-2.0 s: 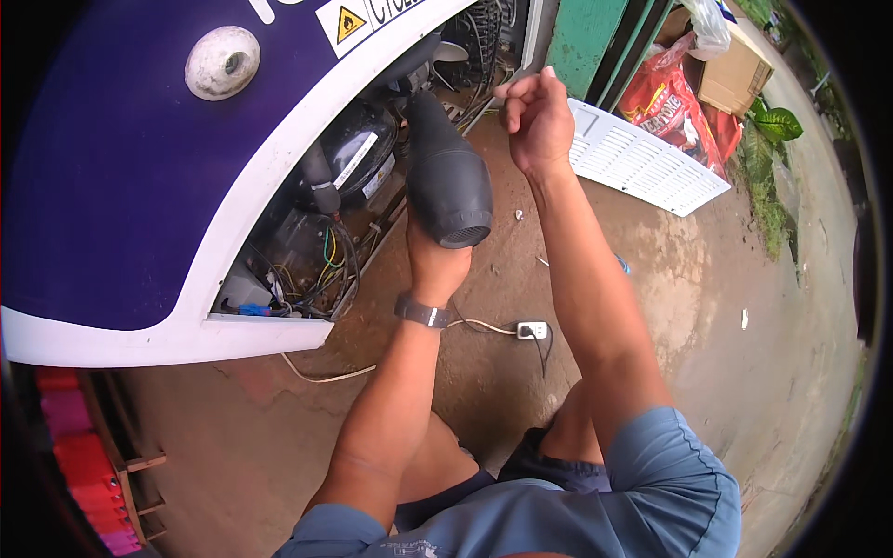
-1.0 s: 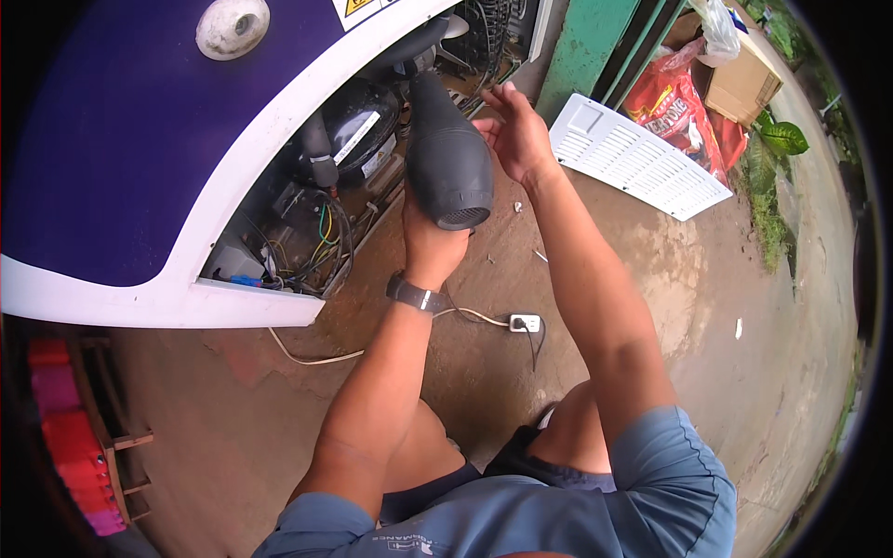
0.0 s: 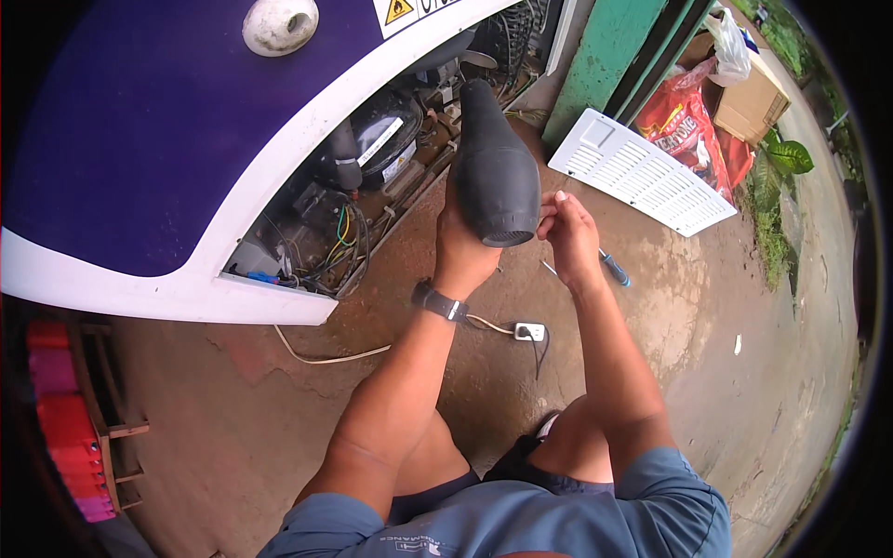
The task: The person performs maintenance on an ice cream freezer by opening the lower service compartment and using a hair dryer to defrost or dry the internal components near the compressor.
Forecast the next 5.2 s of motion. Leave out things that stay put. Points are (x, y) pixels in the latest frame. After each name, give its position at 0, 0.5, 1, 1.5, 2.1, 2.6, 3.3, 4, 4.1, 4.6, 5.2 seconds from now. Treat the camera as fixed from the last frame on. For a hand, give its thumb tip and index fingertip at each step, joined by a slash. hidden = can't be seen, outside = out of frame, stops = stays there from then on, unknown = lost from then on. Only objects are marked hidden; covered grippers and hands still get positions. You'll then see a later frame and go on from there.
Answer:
black hair dryer: (495, 170) (472, 165) (468, 162) (465, 164) (453, 165) (457, 169) (458, 173) (481, 172) (483, 170) (476, 163) (450, 174)
metal fan blade: (472, 60) (472, 60) (480, 44) stops
left hand: (512, 207)/(493, 173) (503, 209)/(472, 170) (491, 207)/(464, 168) (487, 207)/(462, 173) (476, 207)/(449, 174) (480, 207)/(455, 175) (493, 208)/(468, 181) (500, 202)/(460, 166) (505, 197)/(470, 166) (497, 195)/(463, 158) (490, 206)/(459, 178)
right hand: (560, 195)/(543, 199) (528, 146)/(514, 141) (524, 64)/(495, 71) (567, 208)/(548, 231) (553, 210)/(537, 227) (552, 220)/(534, 240) (536, 80)/(528, 73) (535, 47)/(522, 44) (537, 48)/(524, 44) (546, 58)/(524, 60) (516, 90)/(504, 84)

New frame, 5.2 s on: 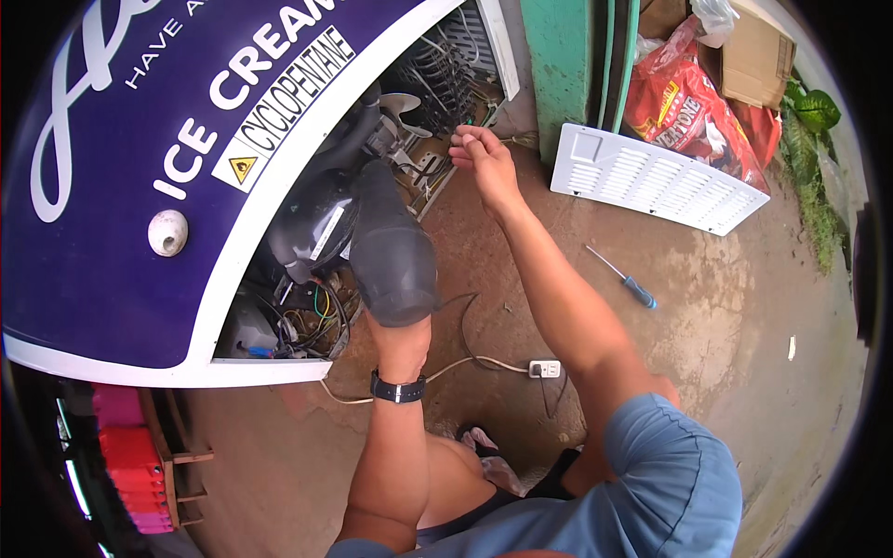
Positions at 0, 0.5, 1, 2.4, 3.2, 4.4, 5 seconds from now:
black hair dryer: (391, 251) (402, 245) (406, 233) (419, 217) (415, 215) (412, 224) (401, 227)
left hand: (433, 275)/(403, 251) (439, 273)/(414, 251) (437, 266)/(416, 241) (450, 250)/(392, 213) (446, 242)/(394, 212) (444, 258)/(413, 234) (432, 258)/(409, 233)
right hand: (467, 134)/(458, 129) (500, 38)/(497, 33) (460, 17)/(470, 8) (343, 302)/(331, 266) (345, 301)/(322, 265) (438, 325)/(432, 317) (418, 130)/(424, 137)

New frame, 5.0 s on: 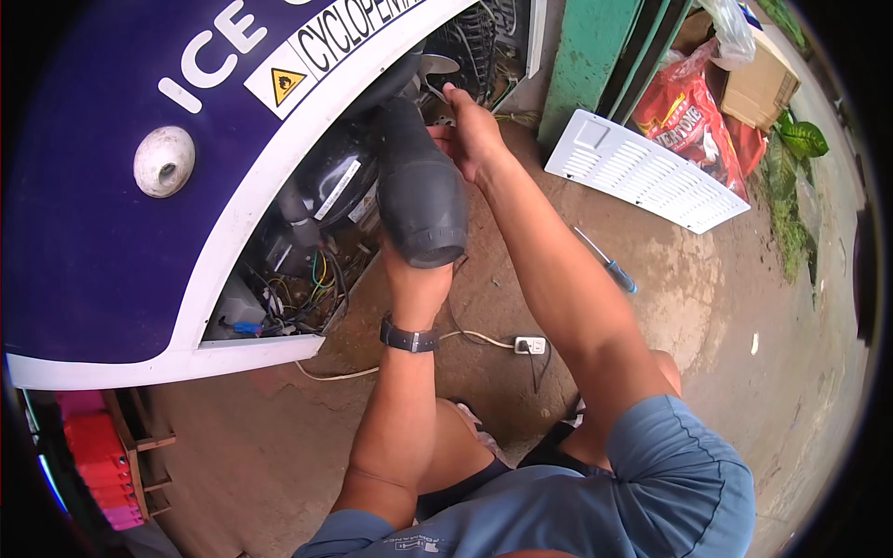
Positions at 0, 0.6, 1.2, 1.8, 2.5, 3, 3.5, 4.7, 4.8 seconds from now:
right hand: (442, 91)/(438, 99) (478, 111)/(466, 108) (480, 80)/(449, 85) (471, 119)/(461, 118) (529, 72)/(492, 97) (462, 98)/(452, 102) (532, 79)/(494, 84) (460, 98)/(448, 103) (464, 92)/(447, 103)

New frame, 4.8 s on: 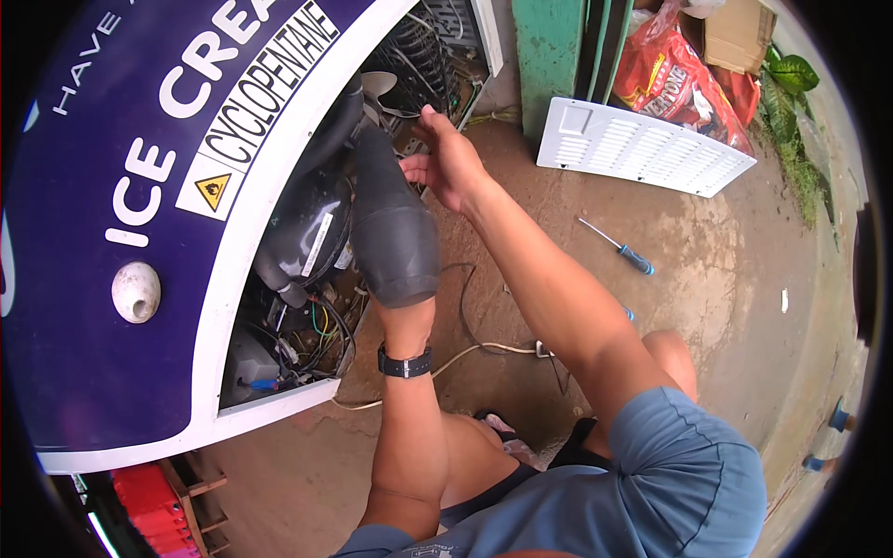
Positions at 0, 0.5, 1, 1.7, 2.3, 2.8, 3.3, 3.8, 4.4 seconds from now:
right hand: (425, 112)/(415, 123) (478, 83)/(443, 104) (432, 114)/(423, 125) (429, 97)/(411, 113) (489, 92)/(451, 102) (432, 107)/(420, 122) (481, 94)/(430, 104) (483, 115)/(452, 133) (432, 96)/(423, 111)

